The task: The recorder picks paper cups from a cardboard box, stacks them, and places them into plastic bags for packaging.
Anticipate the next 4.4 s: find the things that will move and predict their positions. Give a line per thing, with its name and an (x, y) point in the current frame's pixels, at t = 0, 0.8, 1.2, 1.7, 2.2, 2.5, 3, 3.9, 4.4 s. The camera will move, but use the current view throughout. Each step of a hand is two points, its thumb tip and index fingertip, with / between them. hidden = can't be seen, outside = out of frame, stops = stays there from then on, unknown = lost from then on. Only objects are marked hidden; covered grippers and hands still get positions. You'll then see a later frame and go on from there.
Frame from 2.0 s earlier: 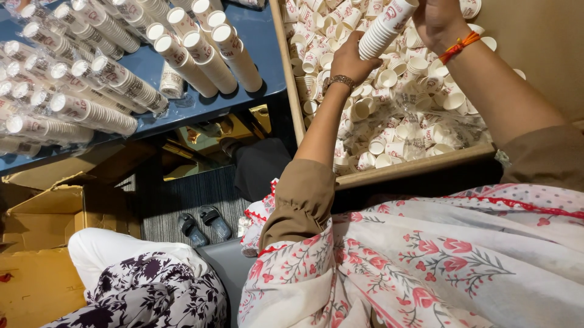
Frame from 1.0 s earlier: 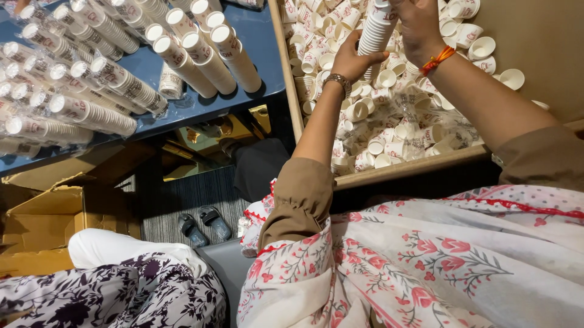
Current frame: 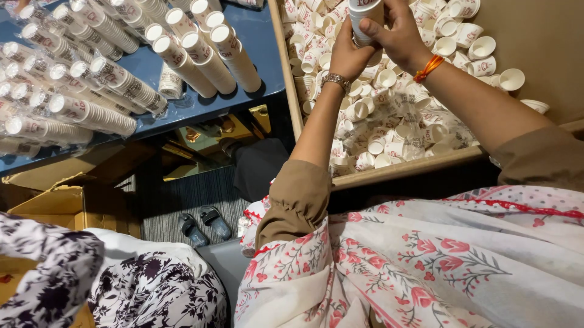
stack of white paper cups: (367, 20) (310, 16) (224, 65) (214, 77) (215, 70) (211, 67) (208, 69) (215, 64) (215, 64)
stack of white paper cups: (236, 59) (236, 59) (236, 59) (227, 53) (236, 51) (235, 45) (237, 44) (234, 38) (234, 38)
left hand: (376, 46)/(359, 10) (340, 26)/(307, 6) (262, 73)/(222, 63) (248, 84)/(214, 77) (248, 83)/(212, 70) (248, 81)/(212, 69) (250, 96)/(214, 80) (251, 114)/(230, 97) (360, 74)/(358, 47)
right hand: (362, 26)/(362, 3) (359, 27)/(348, 13) (329, 44)/(328, 14) (240, 78)/(239, 35) (241, 74)/(249, 43) (241, 70)/(250, 39) (254, 76)/(261, 40) (270, 118)/(270, 104) (428, 59)/(429, 44)

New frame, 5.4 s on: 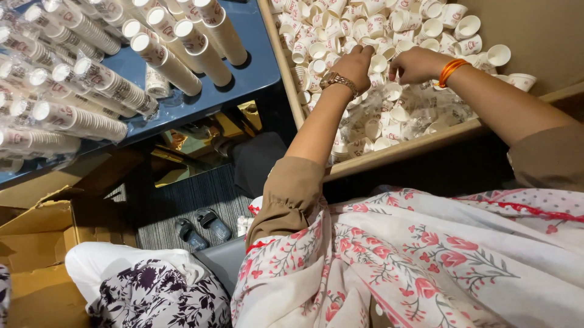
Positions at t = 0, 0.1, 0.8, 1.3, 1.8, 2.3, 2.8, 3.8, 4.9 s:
stack of white paper cups: (204, 55) (204, 55) (204, 55) (204, 55) (204, 55) (204, 55) (204, 55) (204, 55) (193, 82)
clear plastic bag: hidden hidden (411, 95) (371, 59) (271, 34) (236, 34) (210, 57) (183, 47) (194, 75)
left hand: (361, 77)/(370, 52) (362, 72)/(370, 49) (363, 71)/(370, 48) (339, 15)/(338, 3) (275, 60)/(282, 46) (242, 67)/(242, 65) (212, 64)/(218, 61) (215, 63)/(209, 63) (211, 104)/(215, 100)
right hand: (401, 84)/(393, 79) (394, 67)/(388, 61) (419, 92)/(408, 80) (391, 24)/(380, 23) (267, 29)/(263, 27) (237, 28)/(239, 34) (215, 36)/(207, 43) (236, 48)/(226, 44) (233, 93)/(223, 87)

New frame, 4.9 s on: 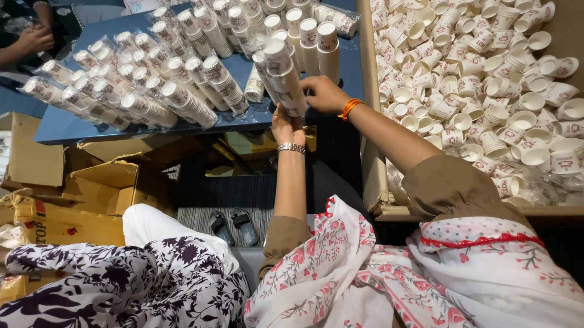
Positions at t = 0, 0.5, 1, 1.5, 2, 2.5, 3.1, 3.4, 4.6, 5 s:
stack of white paper cups: (286, 80) (334, 122) (322, 127) (318, 126) (262, 114) (243, 60) (242, 54) stops
clear plastic bag: (284, 75) (335, 122) (323, 128) (318, 126) (262, 114) (243, 60) (242, 54) stops
clear plastic bag: hidden hidden hidden hidden hidden hidden hidden hidden (365, 109) (320, 122)
left hand: (278, 103)/(282, 101) (289, 93)/(290, 94) (287, 101)/(288, 103) (302, 120)/(294, 93) (286, 115)/(264, 105) (259, 87)/(247, 88) (278, 99)/(269, 85) (373, 80)/(376, 69) (356, 82)/(351, 81) (327, 91)/(330, 85)
right hand: (303, 99)/(296, 91) (297, 100)/(297, 93) (293, 107)/(290, 101) (296, 93)/(297, 99) (295, 102)/(293, 100) (297, 125)/(295, 118) (312, 108)/(311, 105) (397, 110)/(389, 107) (390, 79)/(383, 61) (327, 98)/(320, 79)

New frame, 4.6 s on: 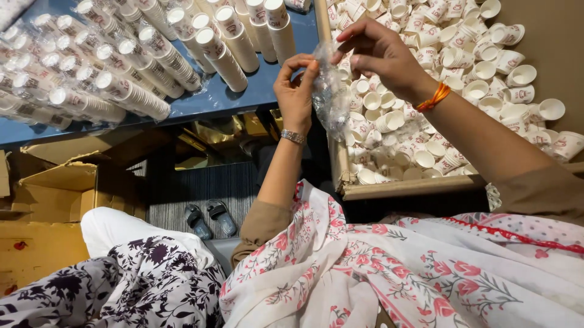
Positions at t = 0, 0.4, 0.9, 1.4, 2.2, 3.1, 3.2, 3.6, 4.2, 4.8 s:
stack of white paper cups: (222, 60) (222, 60) (222, 60) (222, 60) (222, 60) (267, 112) (260, 122) (244, 128) (231, 94) (185, 61)
clear plastic bag: (330, 93) (257, 117) (217, 121) (196, 41) (228, 54) (258, 113) (252, 123) (240, 128) (228, 95) (185, 61)
left hand: (319, 66)/(315, 65) (291, 78)/(294, 71) (231, 88)/(246, 81) (199, 44)/(205, 50) (240, 71)/(243, 78) (231, 85)/(235, 86) (230, 83)/(234, 85) (222, 90)/(217, 92) (260, 99)/(236, 81) (229, 98)/(199, 93)
right hand: (350, 60)/(342, 42) (289, 85)/(279, 65) (262, 71)/(258, 48) (243, 37)/(242, 23) (267, 69)/(264, 61) (243, 76)/(239, 73) (240, 81)/(237, 76) (232, 101)/(231, 96) (248, 75)/(242, 72) (280, 108)/(273, 99)

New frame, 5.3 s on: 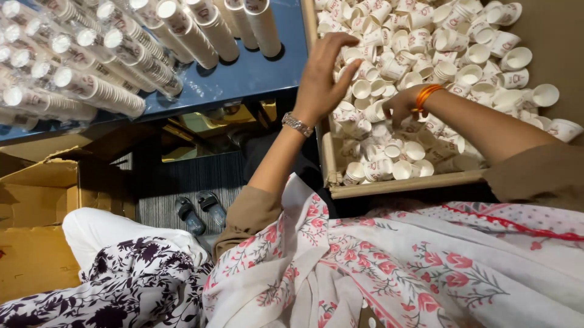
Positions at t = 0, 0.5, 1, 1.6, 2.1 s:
clear plastic bag: hidden hidden (407, 63) (388, 61) (392, 58)
left hand: (356, 62)/(350, 42) (381, 94)/(381, 72) (376, 83)/(369, 70) (372, 81)/(366, 78) (372, 81)/(366, 77)
right hand: (393, 128)/(387, 118) (402, 120)/(397, 117) (415, 35)/(412, 37) (401, 40)/(399, 20) (408, 32)/(415, 18)

